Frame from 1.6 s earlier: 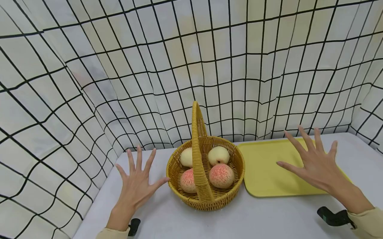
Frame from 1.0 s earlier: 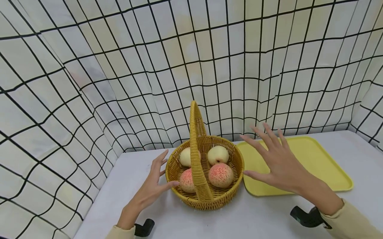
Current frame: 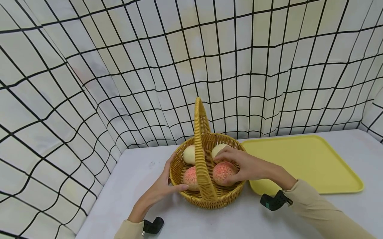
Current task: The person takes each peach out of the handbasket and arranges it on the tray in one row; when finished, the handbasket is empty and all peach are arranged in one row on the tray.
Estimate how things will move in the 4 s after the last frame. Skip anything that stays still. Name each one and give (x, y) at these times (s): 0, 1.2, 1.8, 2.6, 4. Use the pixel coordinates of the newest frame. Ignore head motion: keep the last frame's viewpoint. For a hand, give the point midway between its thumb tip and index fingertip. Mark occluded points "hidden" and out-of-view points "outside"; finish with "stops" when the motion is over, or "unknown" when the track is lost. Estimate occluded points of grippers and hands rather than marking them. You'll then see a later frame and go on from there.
pink speckled peach: (224, 173) (227, 164) (273, 151) (260, 158) (258, 159)
right hand: (210, 172) (213, 165) (258, 152) (246, 160) (240, 145)

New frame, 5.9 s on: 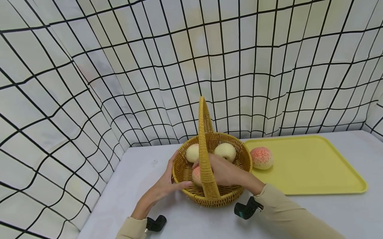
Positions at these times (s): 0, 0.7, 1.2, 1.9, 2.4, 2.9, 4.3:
pink speckled peach: (202, 175) (266, 133) (291, 145) (289, 158) stops
right hand: (188, 173) (252, 134) (278, 145) (274, 157) (274, 155) (255, 140) (210, 153)

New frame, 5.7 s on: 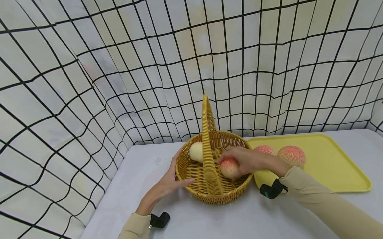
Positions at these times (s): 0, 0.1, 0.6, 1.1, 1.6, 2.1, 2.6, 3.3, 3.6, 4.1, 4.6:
cream peach with pink blush: (230, 168) (230, 168) (251, 149) (326, 144) (325, 156) (319, 157) stops
right hand: (217, 171) (217, 171) (237, 151) (306, 145) (307, 155) (299, 156) (299, 154) (300, 143) (270, 135) (206, 140) (192, 147)

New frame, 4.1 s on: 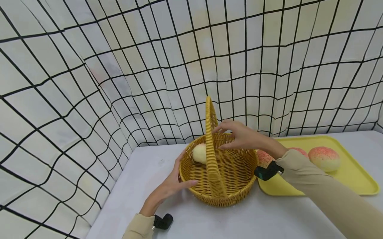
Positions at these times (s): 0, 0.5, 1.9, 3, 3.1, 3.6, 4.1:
cream peach with pink blush: (202, 153) (202, 154) (197, 165) (291, 138) (311, 137) (356, 147) hidden
right hand: (209, 141) (196, 148) (185, 167) (275, 141) (292, 139) (333, 147) unknown

